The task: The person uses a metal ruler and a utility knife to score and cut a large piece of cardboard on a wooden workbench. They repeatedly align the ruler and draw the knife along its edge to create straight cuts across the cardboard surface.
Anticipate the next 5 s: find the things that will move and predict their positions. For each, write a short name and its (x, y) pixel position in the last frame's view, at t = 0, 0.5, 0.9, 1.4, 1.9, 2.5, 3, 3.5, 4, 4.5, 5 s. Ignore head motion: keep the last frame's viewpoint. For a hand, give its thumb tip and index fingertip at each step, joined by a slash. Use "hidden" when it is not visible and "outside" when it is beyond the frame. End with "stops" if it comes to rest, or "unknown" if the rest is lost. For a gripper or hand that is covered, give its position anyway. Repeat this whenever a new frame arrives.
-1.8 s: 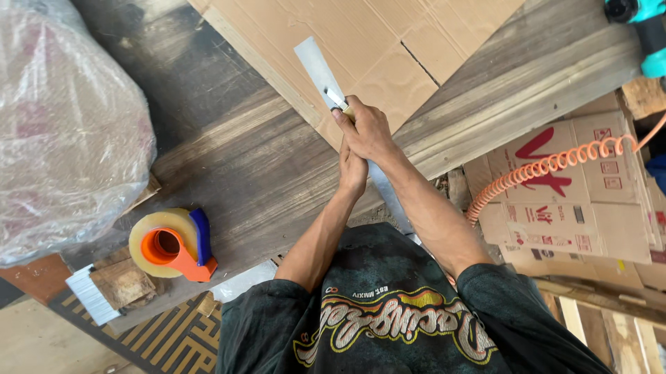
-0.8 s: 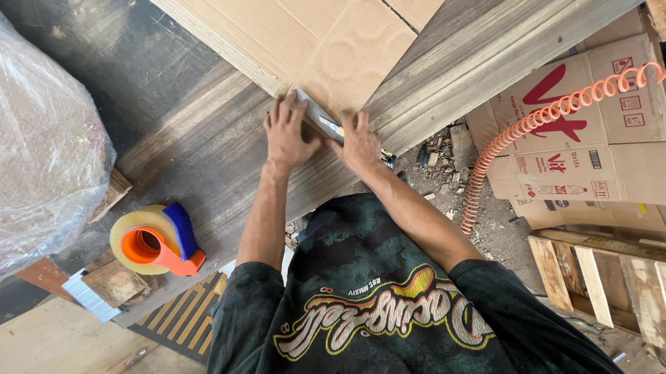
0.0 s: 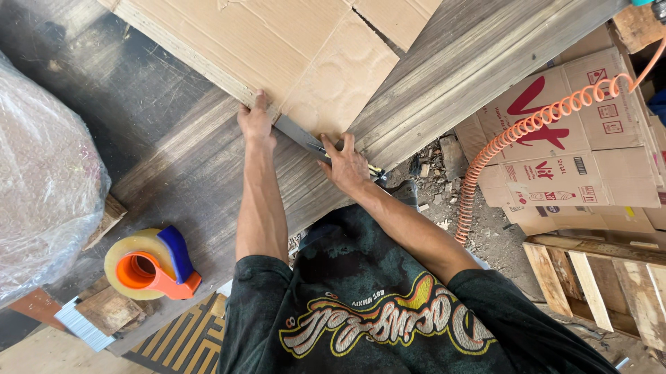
long metal ruler: (377, 181) (370, 180) (363, 158) (368, 121) (427, 159) (434, 176) stops
yellow and black utility knife: (347, 161) (348, 164) (357, 154) (380, 131) (388, 141) (394, 159) (398, 166) (398, 163) stops
large flattened brown cardboard sheet: (286, 42) (252, 65) (274, 63) (308, 44) (312, 53) stops
left hand: (260, 92)/(252, 93) (241, 131)/(237, 131) (269, 124)/(265, 124) (298, 90)/(282, 99) (345, 141)/(340, 112) (358, 152)/(351, 119) (366, 163)/(355, 127) (366, 165)/(355, 131) stops
right hand: (320, 163)/(323, 137) (318, 166)/(321, 140) (331, 157)/(332, 130) (357, 131)/(360, 104) (357, 139)/(361, 115) (376, 150)/(373, 134) stops

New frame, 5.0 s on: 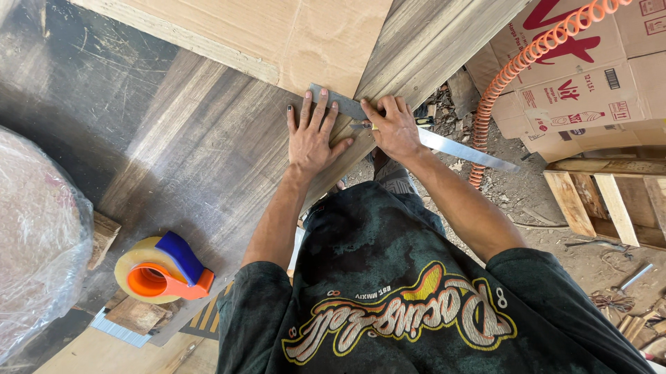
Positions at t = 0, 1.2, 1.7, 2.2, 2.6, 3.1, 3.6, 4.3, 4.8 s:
long metal ruler: (429, 139) (431, 138) (429, 138) (431, 140) (429, 138) (433, 140) (433, 139) (416, 135) (392, 125)
yellow and black utility knife: (391, 125) (392, 122) (392, 122) (391, 124) (391, 124) (390, 123) (389, 121) (363, 59) (338, 22)
left hand: (353, 141)/(338, 104) (357, 135)/(332, 100) (358, 134)/(331, 100) (358, 134)/(331, 101) (358, 134)/(334, 99) (359, 135)/(339, 99) (353, 113)/(338, 95) stops
right hand: (365, 121)/(362, 104) (363, 119)/(359, 102) (363, 119)/(360, 102) (363, 120)/(360, 103) (362, 120)/(360, 103) (363, 121)/(360, 104) (366, 117)/(360, 101) (343, 70)/(342, 63) (317, 74)/(317, 70)

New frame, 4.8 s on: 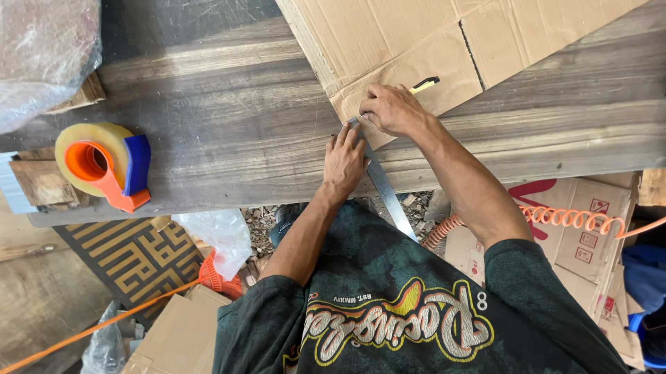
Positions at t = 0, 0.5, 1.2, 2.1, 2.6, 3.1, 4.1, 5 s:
long metal ruler: (386, 192) (385, 189) (384, 186) (385, 183) (384, 182) (383, 183) (393, 206) (376, 184)
yellow and black utility knife: (404, 96) (398, 90) (396, 89) (406, 86) (409, 83) (412, 82) (401, 172) (373, 137)
left hand: (367, 163)/(364, 141) (368, 163)/(365, 141) (368, 161)/(365, 141) (368, 161)/(365, 142) (369, 161)/(365, 141) (369, 161)/(365, 142) (370, 162)/(359, 135) (340, 122)/(319, 79)
right hand: (363, 116)/(364, 113) (358, 115)/(360, 114) (358, 114)/(360, 116) (366, 111)/(368, 112) (370, 108)/(372, 109) (373, 107)/(372, 107) (375, 176)/(383, 161) (344, 140)/(351, 123)

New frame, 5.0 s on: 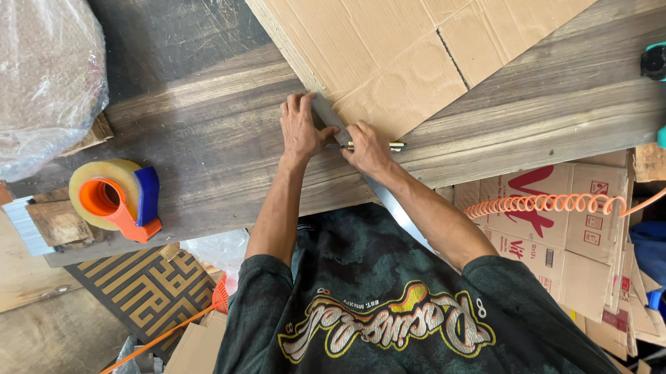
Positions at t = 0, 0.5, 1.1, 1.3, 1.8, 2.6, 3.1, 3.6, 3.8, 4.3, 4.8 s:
long metal ruler: (379, 189) (344, 138) (334, 112) (344, 121) (352, 135) stops
yellow and black utility knife: (370, 145) (341, 95) (369, 121) (379, 154) (375, 159) (378, 162) (372, 155) (383, 164) (379, 164) (375, 160) (373, 158)
left hand: (337, 135)/(314, 97) (326, 122)/(301, 91) (348, 140)/(317, 86) (349, 127)/(308, 76) (347, 123)/(317, 86) (339, 119)/(313, 77) (343, 120)/(319, 78) (348, 127)/(325, 93) (347, 125)/(323, 92) (343, 122)/(319, 90) (346, 124)/(318, 91)
right hand: (343, 151)/(347, 134) (311, 99)/(315, 78) (335, 121)/(343, 95) (349, 157)/(359, 127) (353, 158)/(360, 132) (352, 161)/(357, 140) (354, 157)/(350, 134) (358, 166)/(357, 142) (358, 161)/(355, 142) (356, 161)/(352, 138) (356, 158)/(351, 136)

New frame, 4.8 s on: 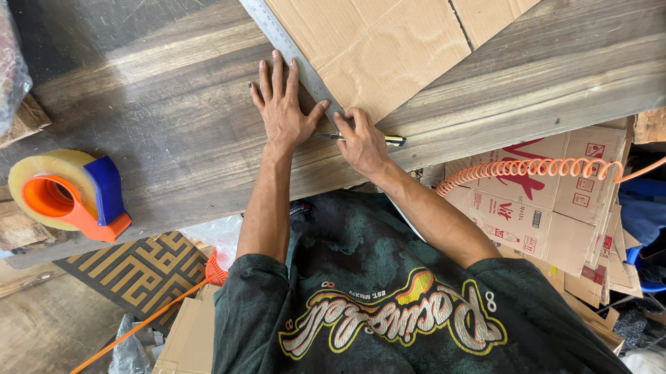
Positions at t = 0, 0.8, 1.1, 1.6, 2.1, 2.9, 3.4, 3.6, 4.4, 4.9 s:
yellow and black utility knife: (361, 138) (365, 143) (364, 143) (369, 147) (367, 145) (367, 143) (367, 143) (367, 143) (367, 149) (377, 141)
left hand: (330, 101)/(294, 60) (319, 91)/(296, 61) (330, 97)/(293, 59) (320, 89)/(292, 58) (327, 93)/(290, 58) stops
right hand: (342, 139)/(336, 114) (342, 143)/(338, 116) (341, 143)/(337, 114) (347, 144)/(343, 122) (344, 148)/(343, 121) (346, 146)/(343, 122) (346, 147)/(343, 122) (345, 147)/(344, 121) (346, 146)/(344, 124) (352, 141)/(349, 128)

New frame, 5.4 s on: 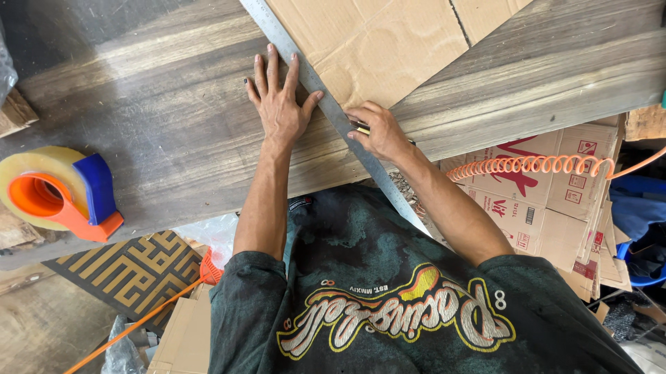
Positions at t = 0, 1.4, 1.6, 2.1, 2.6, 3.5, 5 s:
long metal ruler: (334, 112) (334, 112) (333, 112) (330, 107) (319, 92) (277, 40) outside
yellow and black utility knife: (375, 133) (370, 129) (370, 129) (365, 127) (354, 101) outside outside
left hand: (324, 92)/(295, 55) (325, 90)/(297, 56) (324, 90)/(297, 55) (309, 81)/(286, 46) (308, 78)/(266, 20) outside outside
right hand: (347, 138)/(344, 110) (347, 137)/(344, 113) (347, 137)/(344, 112) (348, 139)/(338, 104) (335, 104)/(350, 103) outside outside

